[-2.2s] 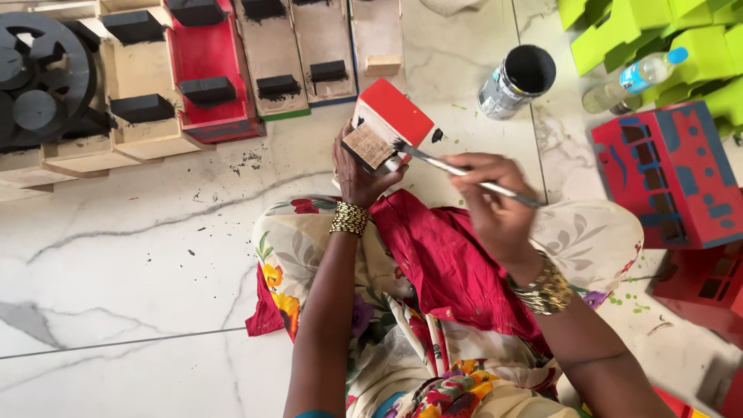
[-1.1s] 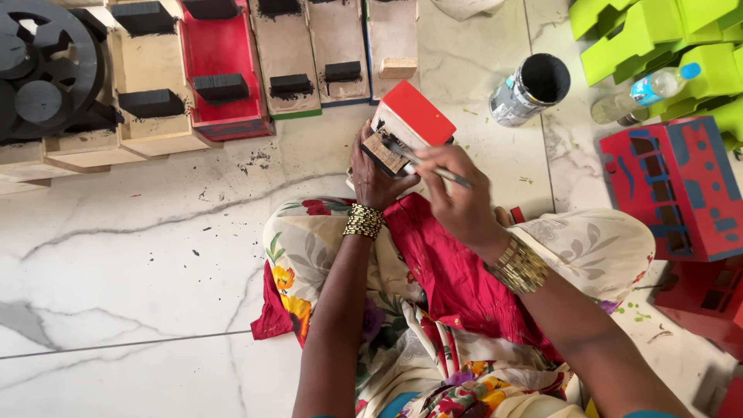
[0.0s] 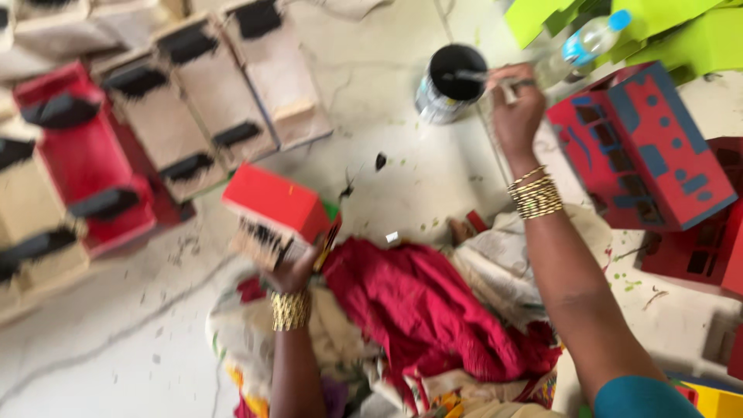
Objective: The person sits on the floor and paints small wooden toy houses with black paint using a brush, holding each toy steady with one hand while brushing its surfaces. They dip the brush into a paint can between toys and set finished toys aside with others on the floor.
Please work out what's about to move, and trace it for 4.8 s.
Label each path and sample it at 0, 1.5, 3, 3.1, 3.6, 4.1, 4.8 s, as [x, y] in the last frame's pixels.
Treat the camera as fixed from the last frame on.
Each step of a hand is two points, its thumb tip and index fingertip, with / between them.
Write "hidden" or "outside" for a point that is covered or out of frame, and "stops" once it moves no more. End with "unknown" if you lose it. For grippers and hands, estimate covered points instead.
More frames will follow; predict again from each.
red and yellow wooden toy truck: [275, 215] [313, 173] [320, 168] stops
thin paintbrush: [492, 79] [472, 154] [319, 230] [337, 245] [309, 238] [313, 230] [345, 250]
left hand: [329, 240]/[271, 210] [347, 216]/[277, 179] [350, 210]/[281, 174] stops
right hand: [490, 82]/[496, 80] [484, 169]/[494, 159] [317, 234]/[318, 230] [329, 248]/[329, 243] [305, 239]/[305, 236] [309, 232]/[312, 228] [341, 254]/[344, 249]

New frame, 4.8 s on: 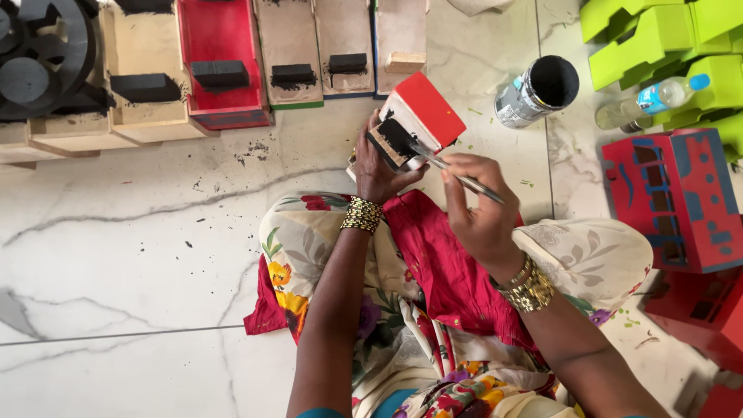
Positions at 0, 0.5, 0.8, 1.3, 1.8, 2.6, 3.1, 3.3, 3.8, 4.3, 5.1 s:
thin paintbrush: [455, 173] [461, 186] [427, 141] [425, 150] [432, 164] [448, 179] [433, 185] [437, 164] [427, 158] [418, 149] [421, 155]
right hand: [449, 177]/[457, 171] [451, 182]/[460, 178] [420, 143]/[426, 138] [418, 152]/[422, 147] [422, 165]/[426, 161] [439, 180]/[447, 175] [426, 185]/[433, 180] [427, 164]/[434, 161] [419, 156]/[422, 150] [411, 148]/[415, 143] [417, 159]/[417, 154]

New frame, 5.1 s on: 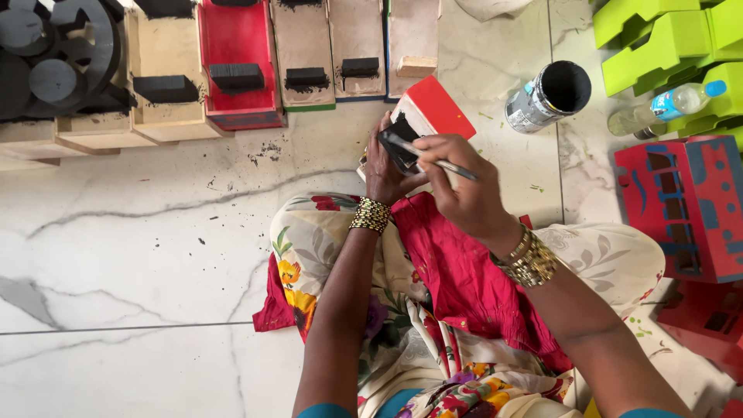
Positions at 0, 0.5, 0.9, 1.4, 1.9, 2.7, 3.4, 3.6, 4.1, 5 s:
red and yellow wooden toy truck: [424, 124] [423, 123] [426, 123] [425, 123] [426, 124] [427, 124] [422, 129] [421, 134] [415, 138] [414, 139]
thin paintbrush: [431, 157] [443, 153] [457, 187] [457, 177] [467, 180] [455, 168] [471, 187] [486, 185] [479, 194] [483, 183]
left hand: [434, 174]/[385, 116] [435, 176]/[386, 115] [437, 175]/[388, 115] [432, 174]/[388, 114] [434, 173]/[385, 114] [436, 175]/[390, 114] [434, 168]/[389, 118] [434, 164]/[388, 118] [425, 154]/[410, 122] [437, 167]/[417, 126]
right hand: [426, 161]/[427, 156] [430, 152]/[434, 147] [451, 191]/[452, 187] [450, 185]/[456, 180] [460, 183]/[462, 179] [445, 172]/[447, 168] [464, 185]/[470, 182] [478, 189]/[488, 185] [469, 192]/[472, 189] [471, 185]/[477, 179]

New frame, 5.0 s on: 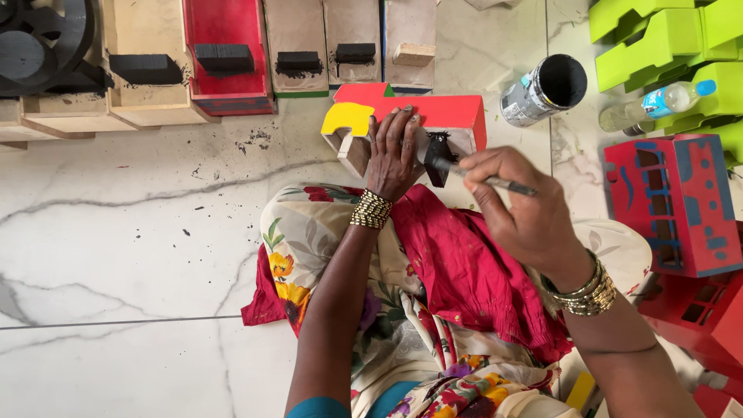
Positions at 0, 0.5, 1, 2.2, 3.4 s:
red and yellow wooden toy truck: [410, 130] [411, 130] [416, 128] [421, 117] [391, 126]
thin paintbrush: [484, 178] [485, 163] [493, 150] [455, 173] [586, 165]
left hand: [431, 159]/[413, 117] [428, 155]/[412, 113] [433, 160]/[405, 109] [426, 166]/[394, 109] [411, 182]/[386, 130]
right hand: [472, 180]/[478, 173] [475, 168]/[480, 162] [479, 149]/[485, 148] [449, 175]/[450, 173] [590, 166]/[606, 165]

